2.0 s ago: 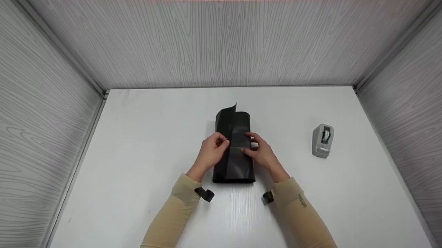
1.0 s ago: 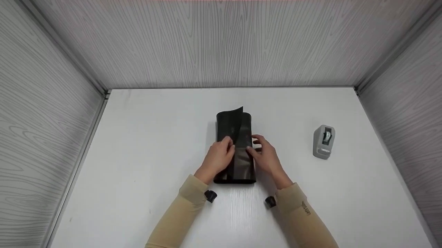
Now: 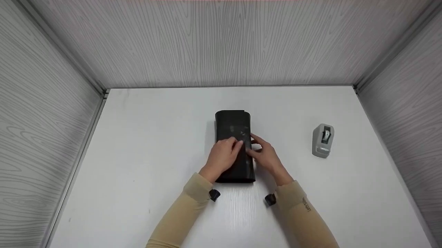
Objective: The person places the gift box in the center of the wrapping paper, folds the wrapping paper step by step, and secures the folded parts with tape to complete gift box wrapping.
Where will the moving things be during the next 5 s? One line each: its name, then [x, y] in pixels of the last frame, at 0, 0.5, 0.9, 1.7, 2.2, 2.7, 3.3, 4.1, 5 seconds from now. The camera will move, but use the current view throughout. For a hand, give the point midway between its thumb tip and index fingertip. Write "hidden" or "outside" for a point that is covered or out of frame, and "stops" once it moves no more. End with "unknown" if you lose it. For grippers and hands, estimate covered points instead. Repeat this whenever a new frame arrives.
left hand: [236, 141] [234, 142] [222, 138] [230, 145] [231, 146] unknown

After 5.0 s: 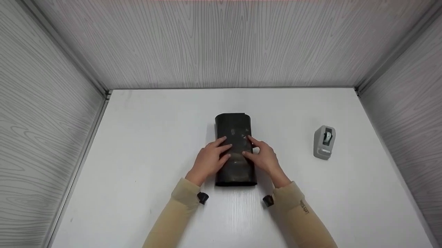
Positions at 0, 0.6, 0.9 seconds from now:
right hand: [243, 140] [251, 141] [273, 139]

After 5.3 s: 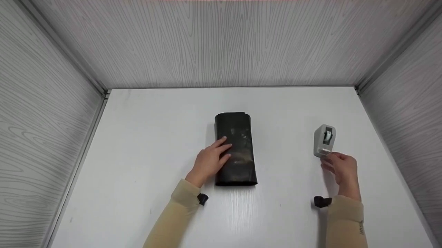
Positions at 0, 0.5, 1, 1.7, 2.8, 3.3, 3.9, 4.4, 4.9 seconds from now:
strip of clear tape: [327, 150] [327, 153] [326, 155] [328, 158] [269, 152] [256, 149] [250, 148] [243, 148] [244, 146]
right hand: [325, 150] [323, 154] [323, 155] [326, 157] [266, 149] [253, 146] [246, 146] [240, 147] [241, 145]

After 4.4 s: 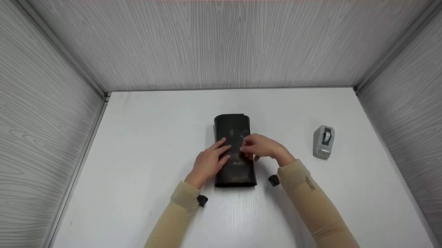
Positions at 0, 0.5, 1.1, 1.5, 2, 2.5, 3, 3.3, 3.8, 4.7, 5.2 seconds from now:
gift box in black wrapping paper: [233, 149] [233, 150] [233, 149] [234, 149] [234, 149] [234, 149] [233, 149] [234, 149] [233, 149] [233, 140] [233, 140]
left hand: [227, 147] [227, 147] [227, 147] [227, 148] [227, 148] [227, 148] [227, 148] [228, 148] [221, 154] [220, 143] [220, 144]
right hand: [240, 148] [240, 146] [242, 145] [243, 145] [246, 147] [248, 150] [252, 151] [245, 152] [243, 157] [242, 146] [242, 147]

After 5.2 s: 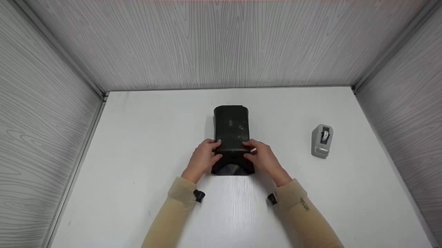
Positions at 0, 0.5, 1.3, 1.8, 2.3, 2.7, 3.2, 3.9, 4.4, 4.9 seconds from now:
right hand: [241, 146] [241, 145] [239, 145] [239, 145] [240, 144] [239, 144] [240, 144] [246, 144] [249, 154] [248, 150]

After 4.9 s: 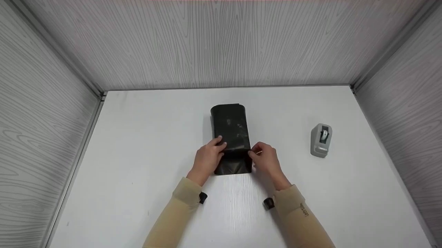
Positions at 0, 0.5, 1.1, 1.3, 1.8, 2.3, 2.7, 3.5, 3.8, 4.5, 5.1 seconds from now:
right hand: [247, 150] [248, 156] [249, 166] [249, 163] [245, 149] [238, 142] [239, 143] [247, 154] [245, 157] [239, 163] [239, 164]

